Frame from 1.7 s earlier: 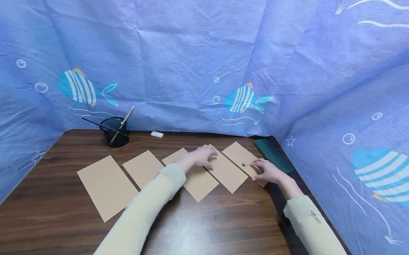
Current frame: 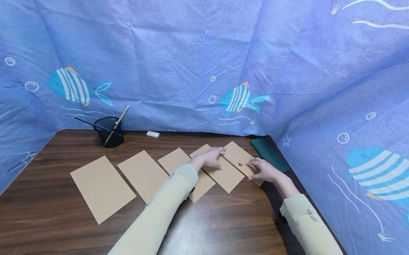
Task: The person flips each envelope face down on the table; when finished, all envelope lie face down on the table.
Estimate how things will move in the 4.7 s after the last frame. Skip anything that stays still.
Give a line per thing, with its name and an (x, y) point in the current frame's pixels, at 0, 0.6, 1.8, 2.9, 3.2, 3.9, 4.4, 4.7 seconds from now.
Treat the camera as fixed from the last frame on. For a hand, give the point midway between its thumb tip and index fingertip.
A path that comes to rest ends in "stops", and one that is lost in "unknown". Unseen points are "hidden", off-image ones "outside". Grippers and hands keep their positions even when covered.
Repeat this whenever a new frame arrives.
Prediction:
brown envelope marked with a 4: (242, 161) (241, 162) (243, 161) (238, 156) (239, 155) (244, 151) (246, 153) (245, 157)
left hand: (225, 159) (222, 156) (226, 152) (226, 152) (227, 146) (227, 132) (228, 142) (226, 151)
right hand: (249, 172) (249, 172) (245, 169) (248, 167) (251, 161) (258, 150) stops

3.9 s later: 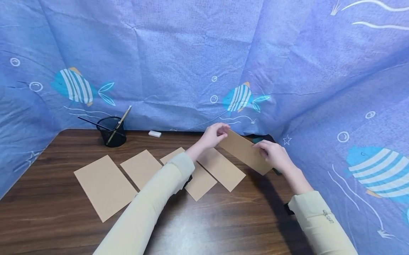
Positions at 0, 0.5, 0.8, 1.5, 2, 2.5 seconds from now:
brown envelope marked with a 4: (245, 150) (248, 152) (247, 156) (245, 158) (244, 161) (246, 162)
left hand: (229, 132) (230, 141) (227, 151) (229, 165) stops
right hand: (259, 149) (258, 150) (258, 151) (251, 159) (250, 163) (250, 163)

